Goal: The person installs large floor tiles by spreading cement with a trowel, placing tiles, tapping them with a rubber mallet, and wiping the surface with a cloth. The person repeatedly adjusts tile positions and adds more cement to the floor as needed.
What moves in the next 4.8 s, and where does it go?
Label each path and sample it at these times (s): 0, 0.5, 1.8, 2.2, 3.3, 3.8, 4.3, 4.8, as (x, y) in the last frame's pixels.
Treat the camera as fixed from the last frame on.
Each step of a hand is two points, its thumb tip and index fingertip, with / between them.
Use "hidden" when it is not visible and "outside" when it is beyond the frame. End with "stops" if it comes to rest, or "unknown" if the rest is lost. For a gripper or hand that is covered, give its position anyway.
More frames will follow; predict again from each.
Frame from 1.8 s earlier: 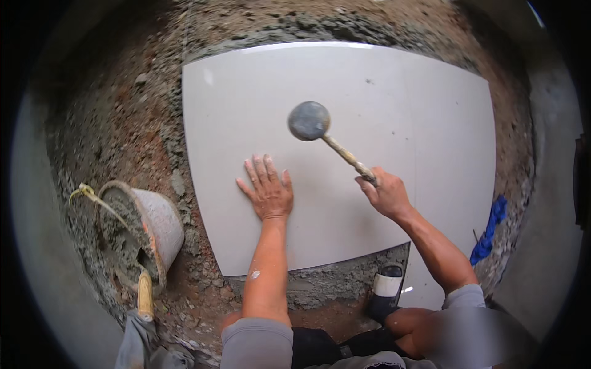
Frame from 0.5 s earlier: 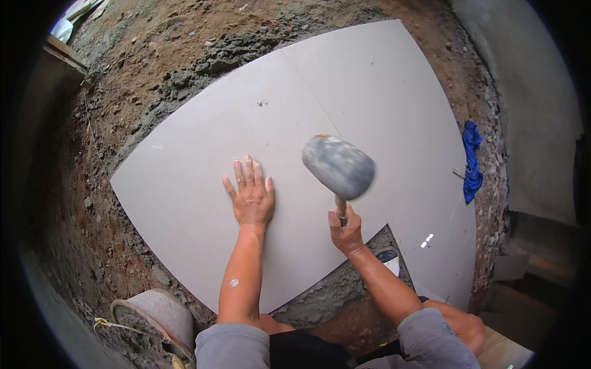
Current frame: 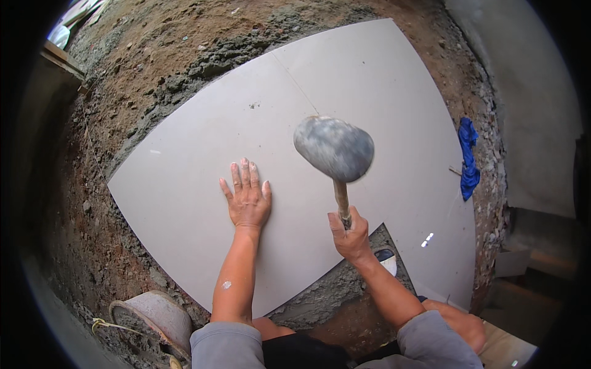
rubber mallet with wooden handle: (336, 161) (309, 164) (327, 189) (318, 176) (314, 169) (408, 158) stops
right hand: (323, 212)/(333, 216) (319, 213)/(331, 218) (335, 234)/(343, 239) (334, 239)/(342, 240) (343, 198)/(357, 200) (417, 189)/(423, 192) (411, 188)/(419, 191) (412, 188)/(419, 192)

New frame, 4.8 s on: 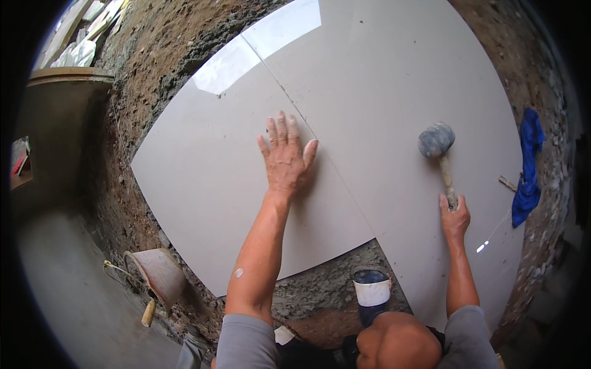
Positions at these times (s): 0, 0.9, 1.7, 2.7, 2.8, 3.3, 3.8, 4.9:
rubber mallet with wooden handle: (440, 152) (173, 119) (170, 79) (166, 106) (201, 107) (236, 98) (251, 140) (258, 158)
right hand: (442, 197)/(453, 204) (254, 152)/(273, 143) (244, 125)/(264, 118) (238, 137)/(258, 133) (247, 131)/(267, 128) (302, 146)/(324, 143) (307, 168)/(329, 163) (327, 183)/(347, 176)

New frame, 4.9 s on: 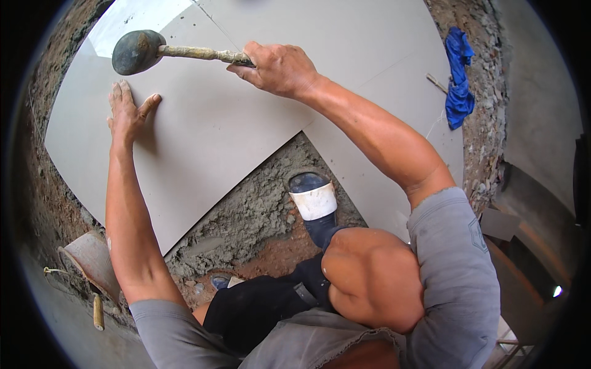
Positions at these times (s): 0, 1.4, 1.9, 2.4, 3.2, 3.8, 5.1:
rubber mallet with wooden handle: (159, 51) (362, 108) stops
blue cloth: (458, 78) (454, 82) (462, 76) outside (309, 8) outside outside
right hand: (236, 73)/(258, 65) (468, 112)/(467, 115) (484, 108)/(486, 107) unknown

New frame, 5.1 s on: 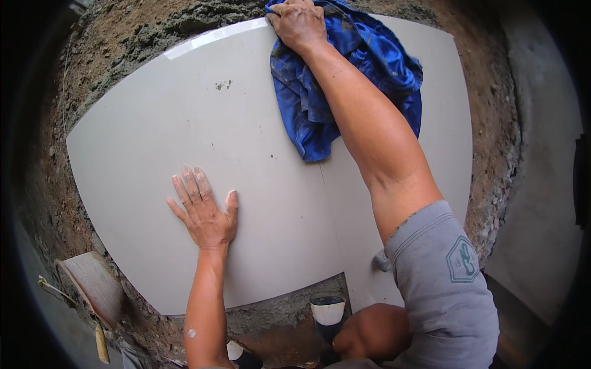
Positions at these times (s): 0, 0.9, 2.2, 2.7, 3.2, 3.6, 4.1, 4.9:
rubber mallet with wooden handle: (381, 262) (381, 262) (381, 262) (381, 262) (381, 262) (381, 262) (424, 279) (182, 150)
blue cloth: (356, 65) (406, 217) (334, 90) (441, 107) (440, 176) stops
left hand: (231, 193)/(196, 170) (214, 196)/(186, 171) (250, 223)/(216, 204) (249, 225)/(215, 207) (290, 219)/(271, 189) (308, 265)/(304, 243) unknown
right hand: (271, 17)/(274, 10) (395, 264)/(394, 259) (247, 97)/(248, 70) (415, 73)/(428, 67) (436, 187)/(443, 172) (436, 244)/(437, 235) (414, 277)/(420, 273) (278, 220)/(261, 194)

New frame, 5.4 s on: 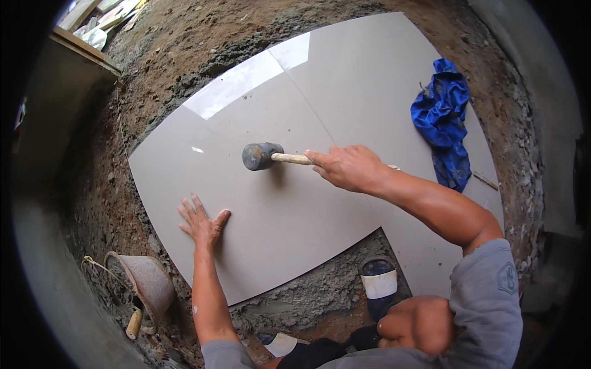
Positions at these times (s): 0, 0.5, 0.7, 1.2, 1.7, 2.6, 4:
rubber mallet with wooden handle: (274, 157) (268, 159) (269, 158) (274, 152) (290, 154) (307, 179) (318, 186)
right hand: (321, 169)/(311, 155) (316, 162)/(312, 150) (319, 160)/(316, 147) (317, 155)/(317, 140) (334, 160)/(332, 146) (350, 187)/(345, 177) (359, 193)/(353, 182)

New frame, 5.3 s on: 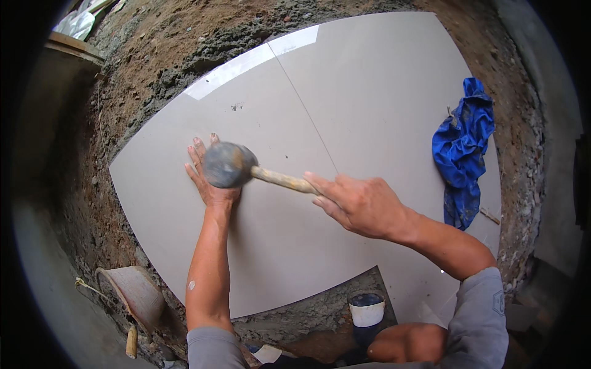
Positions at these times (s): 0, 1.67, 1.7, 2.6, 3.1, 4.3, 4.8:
rubber mallet with wooden handle: (248, 171) (178, 99) (169, 99) (237, 124) (275, 128) (371, 203) (417, 229)
right hand: (323, 206)/(311, 177) (241, 143)/(256, 135) (240, 144)/(256, 135) (303, 163)/(321, 157) (321, 200)/(326, 191) (398, 260)/(404, 261) (416, 279)/(427, 275)

